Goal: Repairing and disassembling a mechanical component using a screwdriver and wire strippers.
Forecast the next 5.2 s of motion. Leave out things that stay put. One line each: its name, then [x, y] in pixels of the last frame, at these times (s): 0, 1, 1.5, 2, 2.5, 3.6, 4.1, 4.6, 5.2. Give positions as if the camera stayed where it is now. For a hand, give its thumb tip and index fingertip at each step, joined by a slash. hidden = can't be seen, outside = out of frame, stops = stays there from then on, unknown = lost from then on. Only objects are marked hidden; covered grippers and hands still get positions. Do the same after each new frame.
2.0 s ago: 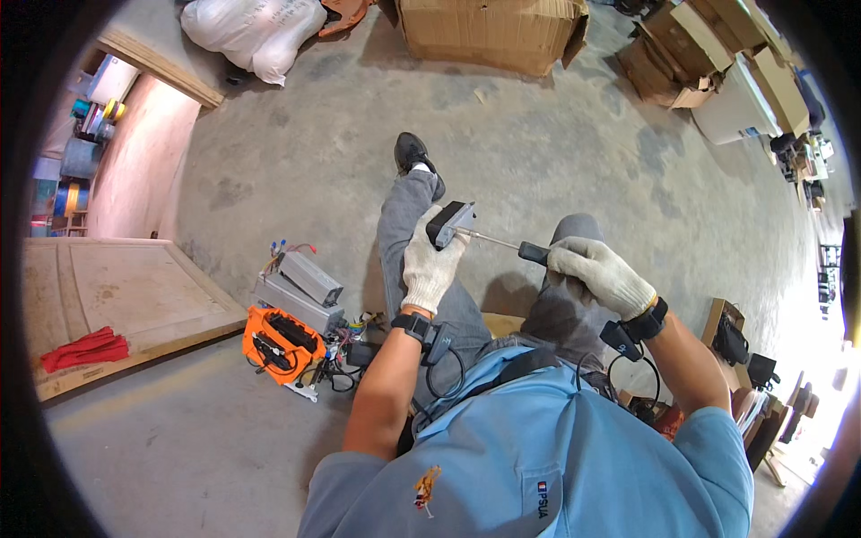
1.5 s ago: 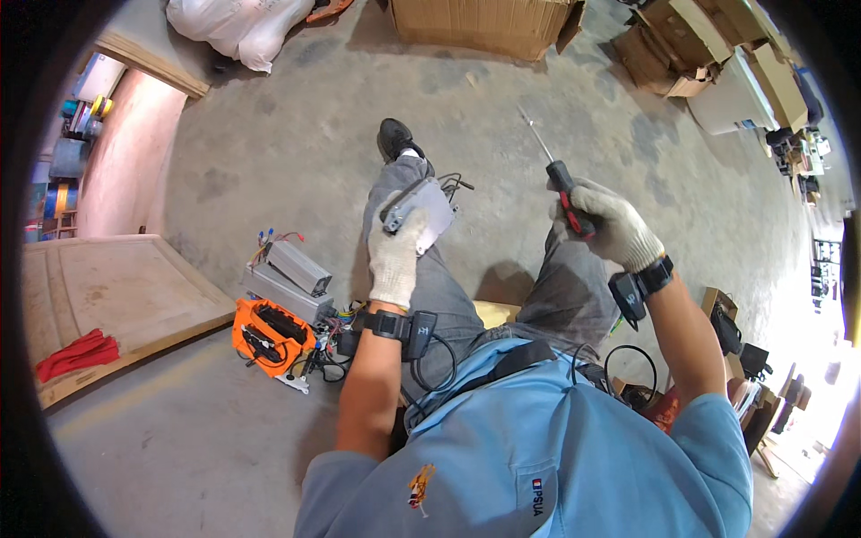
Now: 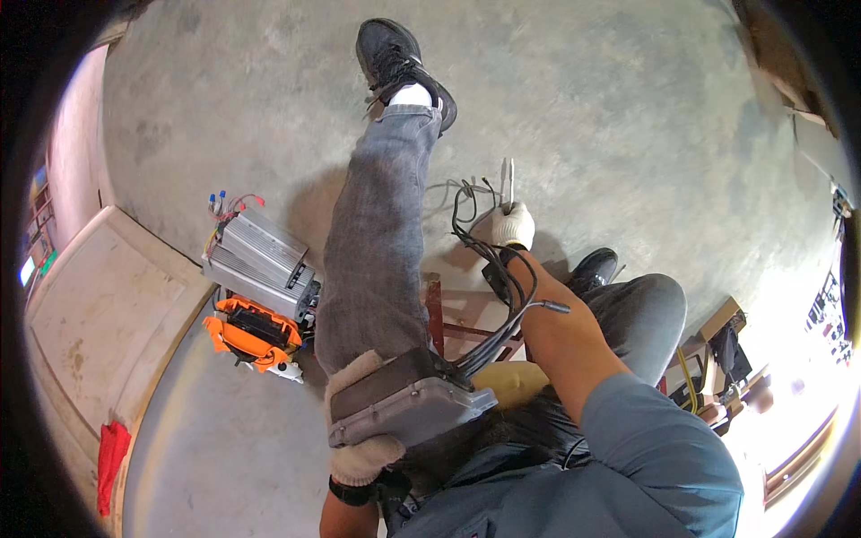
screwdriver with black and red handle: [507, 206] [509, 204] [602, 147] [600, 370] [549, 373] [564, 361] [562, 376] [552, 373] [641, 397]
gray and black controller box with cables: [408, 403] [403, 408] [439, 356] [475, 363] [488, 371] [487, 373] [479, 379] [465, 383] [459, 341]
left hand: [388, 417]/[386, 386] [394, 464]/[356, 368] [432, 393]/[405, 313] [487, 394]/[471, 326] [496, 399]/[495, 344] [498, 413]/[509, 361] [485, 403]/[491, 345] [465, 418]/[474, 333] [466, 371]/[447, 293]
right hand: [496, 208]/[505, 210] [498, 203]/[503, 211] [575, 143]/[576, 152] [554, 398]/[561, 368] [518, 404]/[542, 364] [530, 376]/[536, 341] [510, 408]/[523, 345] [502, 405]/[509, 343] [631, 415]/[625, 391]

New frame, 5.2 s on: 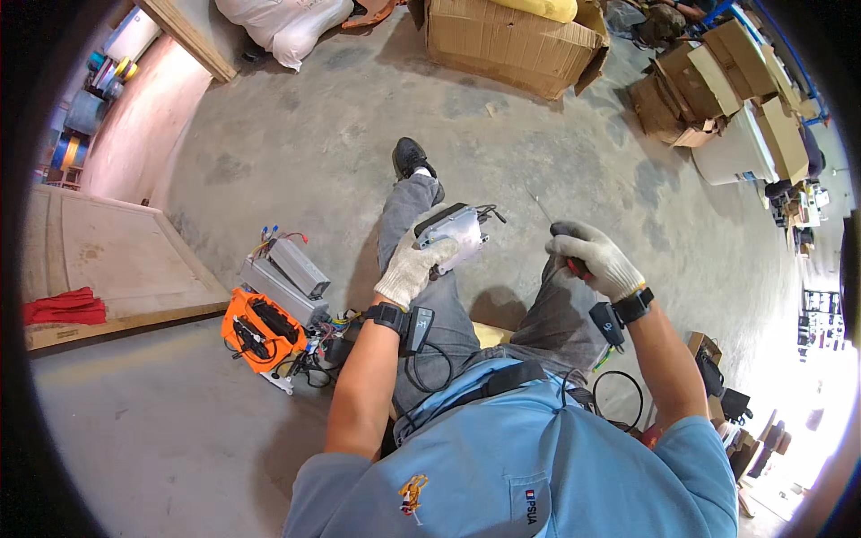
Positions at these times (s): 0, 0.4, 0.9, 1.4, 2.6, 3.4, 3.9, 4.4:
screwdriver with black and red handle: [558, 230] [557, 234] [538, 247] [529, 246] [529, 247] [523, 250] [537, 243] [536, 243]
right hand: [557, 239]/[552, 242] [572, 269]/[567, 237] [563, 279]/[558, 242] [553, 276]/[548, 241] [553, 277]/[547, 243] [552, 272]/[554, 236] [566, 255]/[570, 228] [565, 261]/[574, 227]

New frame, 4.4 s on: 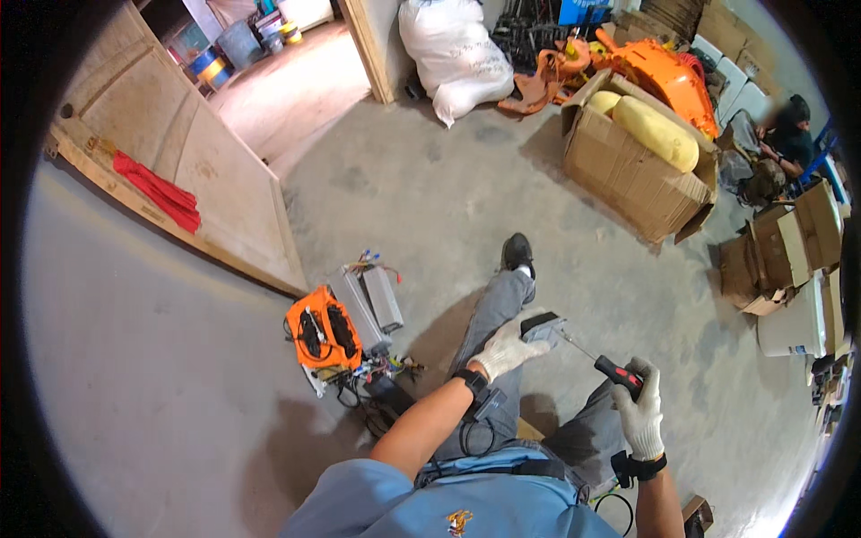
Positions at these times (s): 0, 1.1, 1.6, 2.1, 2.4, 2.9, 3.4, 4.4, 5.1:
screwdriver with black and red handle: [603, 364] [599, 355] [601, 352] [601, 353] [601, 353] [633, 366] [619, 363] [743, 179] [609, 6]
gray and black controller box with cables: [542, 328] [541, 325] [539, 324] [540, 323] [539, 323] [559, 310] [558, 316] [623, 104] [464, 12]
left hand: [546, 347]/[548, 313] [547, 343]/[544, 307] [545, 342]/[538, 307] [543, 341]/[539, 308] [542, 340]/[537, 306] [562, 336]/[558, 288] [566, 338]/[556, 296] [654, 137]/[603, 85] [497, 26]/[444, 1]
right hand: [620, 387]/[637, 361] [621, 371]/[640, 353] [621, 372]/[639, 349] [617, 372]/[640, 347] [618, 378]/[640, 351] [643, 398]/[666, 374] [631, 393]/[648, 372] [785, 204]/[770, 194] [670, 15]/[661, 16]

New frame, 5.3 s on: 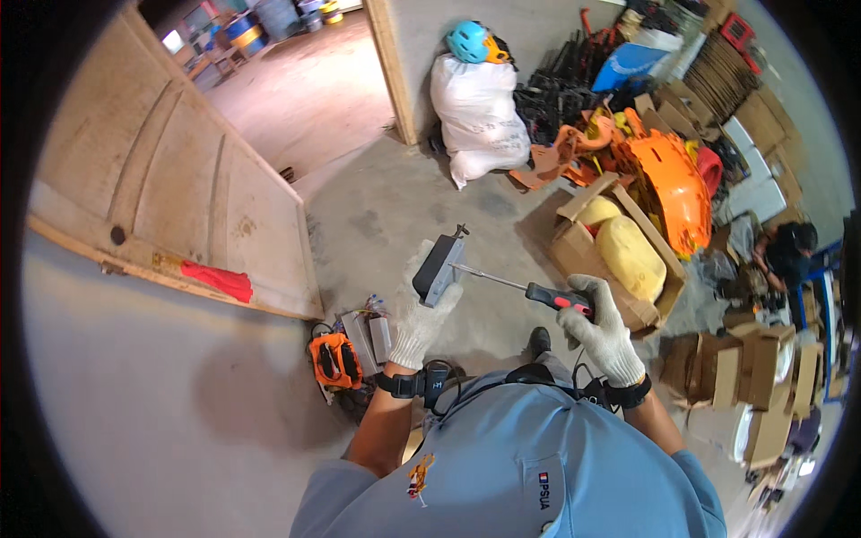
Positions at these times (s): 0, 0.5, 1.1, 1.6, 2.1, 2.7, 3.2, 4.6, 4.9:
screwdriver with black and red handle: [533, 292] [574, 227] [577, 220] [566, 236] [574, 240] [586, 242] [586, 258] [584, 266] [584, 274]
gray and black controller box with cables: [439, 269] [476, 238] [477, 227] [462, 225] [474, 225] [487, 230] [489, 240] [494, 253] [495, 253]
left hand: [456, 288]/[425, 246] [502, 251]/[450, 220] [495, 241]/[454, 200] [485, 242]/[439, 202] [497, 243]/[451, 198] [508, 248]/[468, 202] [506, 260]/[470, 217] [512, 270]/[475, 230] [512, 270]/[479, 230]
right hand: [568, 309]/[571, 290] [609, 240]/[605, 204] [615, 226]/[609, 205] [600, 242]/[590, 239] [611, 253]/[595, 246] [610, 254]/[601, 237] [611, 273]/[600, 257] [599, 283]/[593, 260] [603, 280]/[590, 284]

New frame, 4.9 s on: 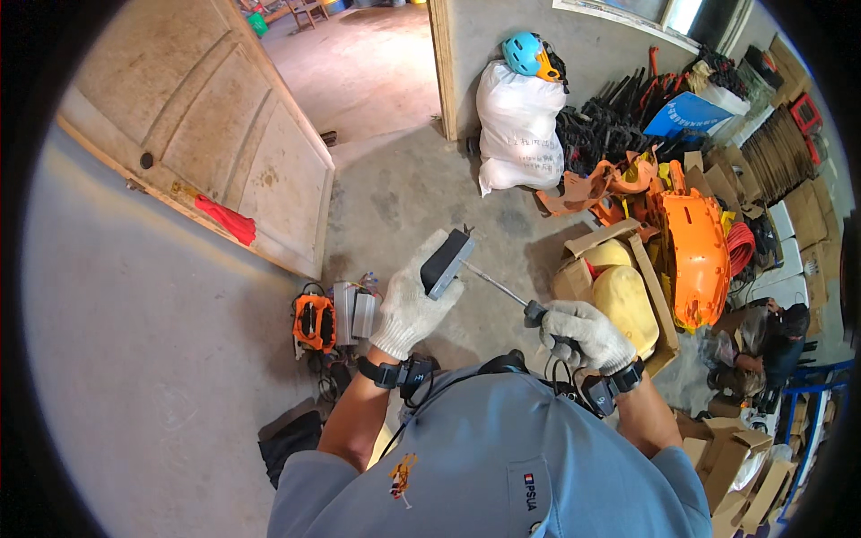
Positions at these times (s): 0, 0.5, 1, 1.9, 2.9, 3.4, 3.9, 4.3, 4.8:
screwdriver with black and red handle: [533, 312] [595, 276] [591, 270] [585, 256] [484, 299] [448, 312] [454, 311] [475, 281] [587, 254]
gray and black controller box with cables: [447, 264] [396, 267] [391, 275] [389, 415] [320, 392] [326, 385] hidden hidden hidden
left hand: [458, 285]/[439, 238] [375, 264]/[385, 253] [352, 261]/[379, 250] [375, 415]/[379, 413] [313, 390]/[324, 399] [323, 384]/[329, 384] [336, 371]/[345, 370] [340, 374]/[345, 376] [357, 292]/[360, 298]
right hand: [549, 325]/[537, 325] [610, 280]/[591, 288] [605, 275]/[587, 282] [595, 254]/[583, 259] [486, 289]/[488, 307] [449, 306]/[449, 323] [455, 304]/[458, 321] [474, 277]/[478, 290] [592, 256]/[580, 262]

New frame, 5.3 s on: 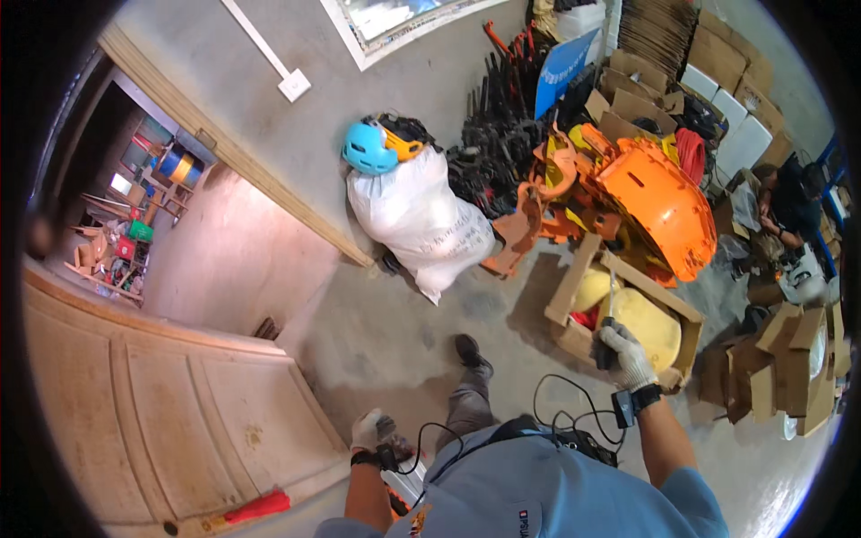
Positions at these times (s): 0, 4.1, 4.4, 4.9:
screwdriver with black and red handle: [608, 324] [549, 198] [523, 253] outside
round metal drum brake: hidden [538, 181] [529, 228] [611, 454]
left hand: [376, 407]/[381, 410] [427, 82]/[430, 81] [551, 187]/[552, 219] [619, 447]/[632, 446]
right hand: [606, 328]/[601, 325] [533, 207]/[549, 193] [527, 268]/[528, 244] [582, 522]/[596, 520]

